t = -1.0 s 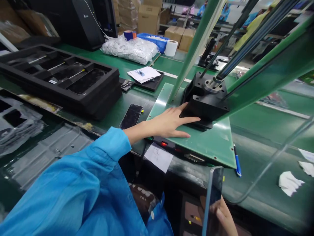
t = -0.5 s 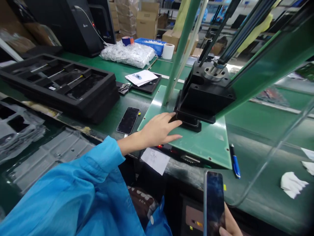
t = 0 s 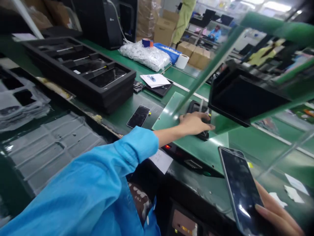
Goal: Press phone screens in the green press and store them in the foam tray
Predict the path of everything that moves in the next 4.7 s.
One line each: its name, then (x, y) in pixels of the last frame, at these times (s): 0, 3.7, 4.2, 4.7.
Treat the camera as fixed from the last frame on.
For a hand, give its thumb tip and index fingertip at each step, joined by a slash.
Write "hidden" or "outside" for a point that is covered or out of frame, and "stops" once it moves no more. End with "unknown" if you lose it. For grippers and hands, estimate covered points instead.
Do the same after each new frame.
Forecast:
black phone with yellow tab: (199, 115) (85, 144) hidden hidden
black phone with yellow tab: (138, 117) (138, 117) (138, 117) (146, 116)
left hand: (212, 126)/(208, 120) (86, 155)/(83, 148) unknown

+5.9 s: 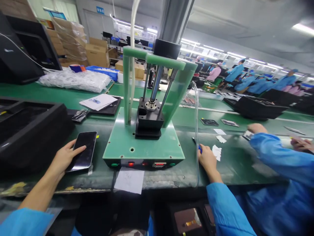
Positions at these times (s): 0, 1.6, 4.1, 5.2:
black phone with yellow tab: (82, 151) (69, 159) (185, 183) (152, 165)
left hand: (88, 147)/(83, 139) (78, 150)/(76, 154) (148, 156)/(150, 137) (150, 160)/(143, 164)
right hand: (199, 150)/(199, 146) (209, 161)/(207, 160) (193, 189)/(188, 175) (190, 116)/(189, 116)

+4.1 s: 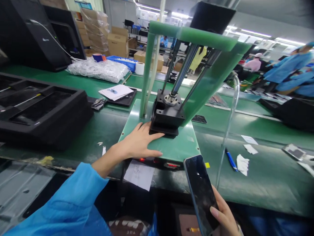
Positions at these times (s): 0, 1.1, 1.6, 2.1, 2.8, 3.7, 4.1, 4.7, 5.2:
black phone with yellow tab: (202, 193) (168, 168) (169, 145) (164, 169) (179, 181) (185, 203) (185, 216) (183, 209) (184, 202)
black phone with yellow tab: (199, 119) hidden hidden (202, 137) (202, 140) stops
left hand: (161, 155)/(164, 135) (166, 162)/(157, 164) (167, 166)/(160, 162) (169, 164)/(162, 163) (183, 169)/(176, 171) (161, 147)/(162, 131) (163, 150)/(161, 132) (162, 151)/(161, 132) (160, 151)/(160, 132)
right hand: (212, 203)/(206, 184) (217, 116)/(213, 116) unknown

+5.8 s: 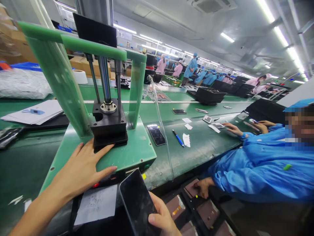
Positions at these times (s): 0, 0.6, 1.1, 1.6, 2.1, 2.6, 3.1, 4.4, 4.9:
black phone with yellow tab: hidden (111, 137) (38, 235) outside (50, 163) outside (97, 168) (102, 165) (77, 178)
black phone with yellow tab: (139, 205) (156, 216) (120, 156) (107, 128) (108, 133) (108, 133) hidden hidden hidden
left hand: (113, 166)/(111, 144) (115, 132)/(114, 127) outside outside (70, 191)/(54, 165) outside (67, 173)/(74, 149) (63, 182)/(76, 175) (64, 170)/(74, 164)
right hand: (152, 222)/(136, 195) (174, 233)/(153, 199) (134, 152)/(125, 148) (115, 129)/(117, 130) (145, 161)/(131, 146) outside/(67, 209) (118, 161)/(116, 162) (122, 158)/(121, 162) unknown

